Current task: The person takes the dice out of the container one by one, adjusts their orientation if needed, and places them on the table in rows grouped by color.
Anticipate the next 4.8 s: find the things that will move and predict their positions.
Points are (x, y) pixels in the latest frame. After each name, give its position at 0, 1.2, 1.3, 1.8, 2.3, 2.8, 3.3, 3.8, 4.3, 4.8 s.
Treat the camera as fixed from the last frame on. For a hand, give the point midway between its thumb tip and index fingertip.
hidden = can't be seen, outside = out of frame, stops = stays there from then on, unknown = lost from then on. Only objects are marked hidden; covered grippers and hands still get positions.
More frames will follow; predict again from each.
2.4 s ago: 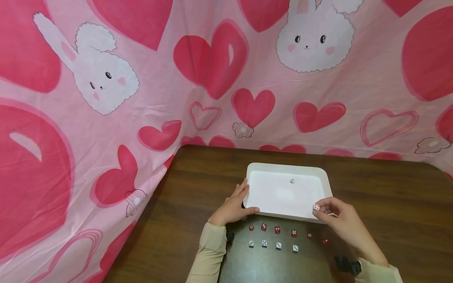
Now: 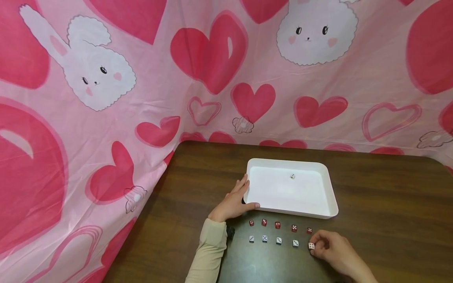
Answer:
right hand: (314, 253) (314, 255) (314, 255) (317, 248) (321, 232) (330, 194) (320, 177) (306, 171) (301, 172) (299, 178)

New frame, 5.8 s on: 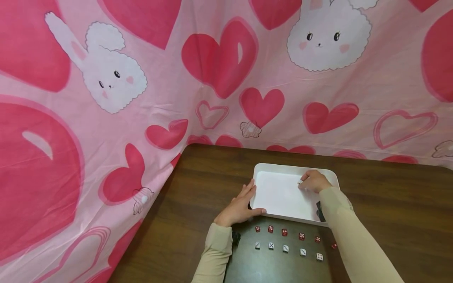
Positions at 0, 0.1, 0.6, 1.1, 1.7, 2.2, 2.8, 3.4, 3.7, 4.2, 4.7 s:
white die: (300, 182) (300, 182) (301, 181) (302, 183) (305, 181) (305, 179) (304, 178) (305, 177) (307, 178) (308, 180) (312, 185)

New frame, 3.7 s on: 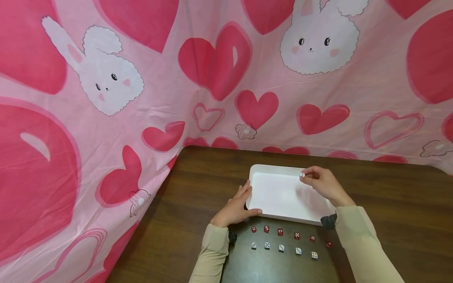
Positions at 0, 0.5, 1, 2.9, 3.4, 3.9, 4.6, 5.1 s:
white die: (302, 175) (303, 177) (307, 182) (334, 222) (338, 236) (337, 250) (333, 257) (331, 258)
right hand: (302, 177) (304, 180) (307, 185) (334, 228) (339, 241) (338, 254) (336, 263) (336, 264)

